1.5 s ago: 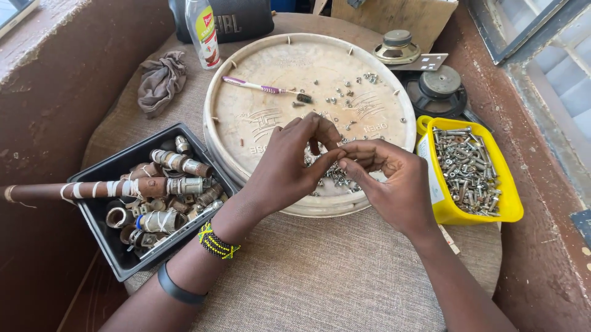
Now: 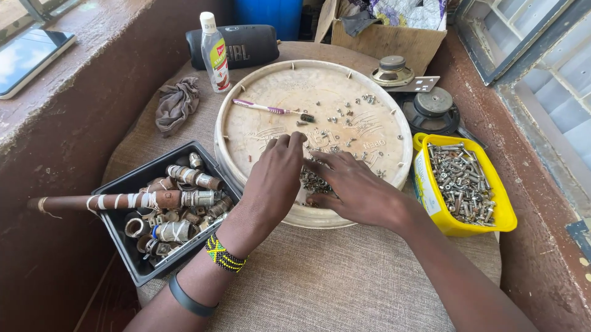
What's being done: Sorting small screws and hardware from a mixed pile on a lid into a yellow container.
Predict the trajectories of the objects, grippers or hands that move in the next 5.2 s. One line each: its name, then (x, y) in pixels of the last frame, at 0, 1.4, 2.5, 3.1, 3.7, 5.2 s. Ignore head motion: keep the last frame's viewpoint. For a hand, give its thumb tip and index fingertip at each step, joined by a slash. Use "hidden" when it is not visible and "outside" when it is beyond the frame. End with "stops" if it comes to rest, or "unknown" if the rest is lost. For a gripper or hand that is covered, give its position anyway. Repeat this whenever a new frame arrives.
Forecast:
left hand: (285, 170)/(299, 145) (310, 144)/(334, 152) (312, 152)/(334, 154) (332, 163)/(342, 154) (328, 157)/(344, 158) (325, 159)/(330, 146)
right hand: (309, 198)/(302, 164) (337, 151)/(328, 135) (328, 168)/(325, 163) (346, 161)/(344, 150) (476, 201)/(473, 186) (333, 172)/(333, 161)

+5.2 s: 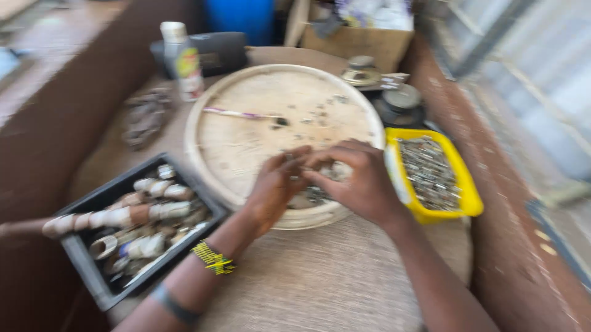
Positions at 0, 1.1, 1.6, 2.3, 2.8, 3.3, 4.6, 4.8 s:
left hand: (301, 163)/(306, 149) (294, 153)/(316, 155) (286, 151)/(307, 149) (295, 154)/(314, 151) (294, 153)/(319, 155) (290, 150)/(317, 149) (303, 154)/(321, 157) (300, 153)/(321, 158)
right hand: (309, 175)/(308, 164) (417, 187)/(413, 178) (295, 178)/(292, 175) (390, 177)/(393, 169) (468, 202)/(465, 193) (339, 185)/(331, 174) (452, 188)/(453, 180) (459, 196)/(456, 188)

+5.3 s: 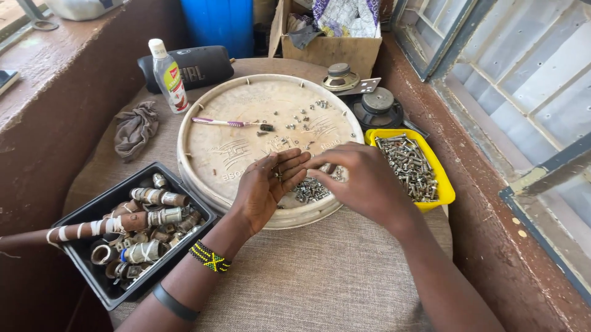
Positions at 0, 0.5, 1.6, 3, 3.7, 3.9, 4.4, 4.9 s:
left hand: (273, 153)/(298, 151) (278, 156)/(297, 155) (260, 146)/(278, 145) (282, 151)/(288, 169) (284, 158)/(304, 147) (269, 164)/(286, 146) (274, 168)/(289, 149) (273, 171)/(281, 149)
right hand: (315, 174)/(305, 168) (282, 179)/(278, 172) (425, 171)/(424, 159) (285, 168)/(279, 149) (308, 160)/(304, 153) (360, 151)/(360, 142) (428, 160)/(426, 151) (379, 172)/(369, 172)

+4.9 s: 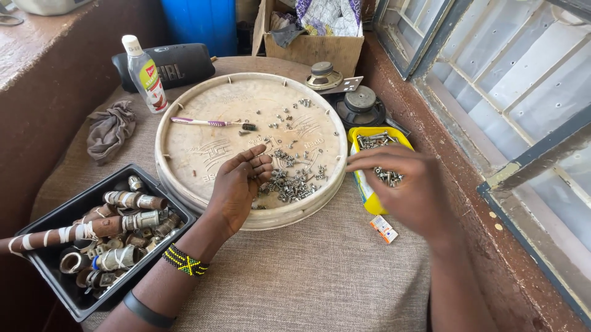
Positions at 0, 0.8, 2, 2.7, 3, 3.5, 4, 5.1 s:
left hand: (254, 171)/(263, 148) (252, 155)/(268, 144) (256, 156)/(271, 148) (262, 158)/(280, 151) (261, 150)/(285, 156) (268, 149)/(283, 166) (266, 166)/(283, 151) (265, 155)/(279, 177)
right hand: (358, 170)/(348, 169) (255, 178)/(254, 176) (332, 157)/(330, 146) (328, 157)/(316, 150) (264, 167)/(253, 149) (271, 166)/(269, 148) (283, 155)/(283, 154) (294, 185)/(278, 175)

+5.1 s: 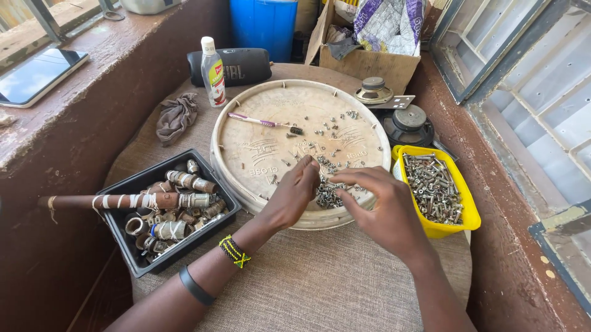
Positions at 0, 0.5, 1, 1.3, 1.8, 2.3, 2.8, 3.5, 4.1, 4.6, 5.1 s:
left hand: (317, 159)/(325, 183) (335, 173)/(336, 192) (343, 184)/(340, 209) (341, 180)/(339, 204) (286, 170)/(305, 154) (316, 186)/(321, 188) (316, 180)/(323, 181) (317, 189)/(323, 187) (311, 185)/(318, 181) unknown
right hand: (344, 191)/(330, 180) (339, 186)/(342, 177) (424, 173)/(425, 164) (437, 176)/(435, 170) (349, 201)/(341, 174) (326, 197)/(321, 189) (338, 186)/(328, 187) (334, 193)/(323, 188) (413, 170)/(417, 155) (419, 170)/(418, 157) (415, 177)/(414, 161)

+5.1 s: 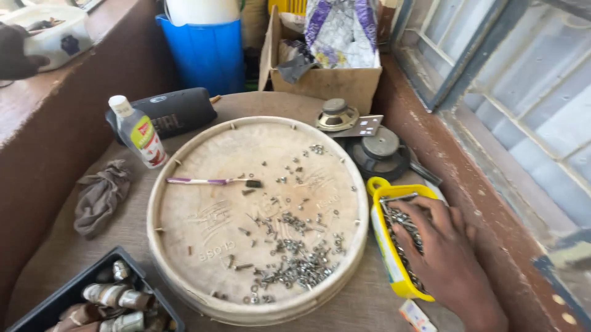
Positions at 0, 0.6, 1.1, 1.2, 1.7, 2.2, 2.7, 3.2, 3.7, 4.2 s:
white plastic tub of assorted parts: (48, 39) (9, 56) (52, 152) (140, 177) (226, 152) (218, 150) stops
left hand: (52, 63)/(25, 49) outside (17, 175)/(37, 157) (91, 188)/(123, 169) (190, 179)/(195, 171) (415, 255)/(412, 220) (424, 248)/(413, 227) (409, 236)/(419, 231) (246, 267)/(259, 250) (266, 269)/(273, 262)
right hand: (398, 230)/(394, 206) (396, 238)/(390, 210) (403, 244)/(398, 217) (404, 244)/(400, 218) (418, 261)/(409, 226) (427, 242)/(418, 227) (447, 257)/(436, 236) (467, 257)/(453, 237) (309, 306)/(296, 267) (285, 279)/(274, 253)

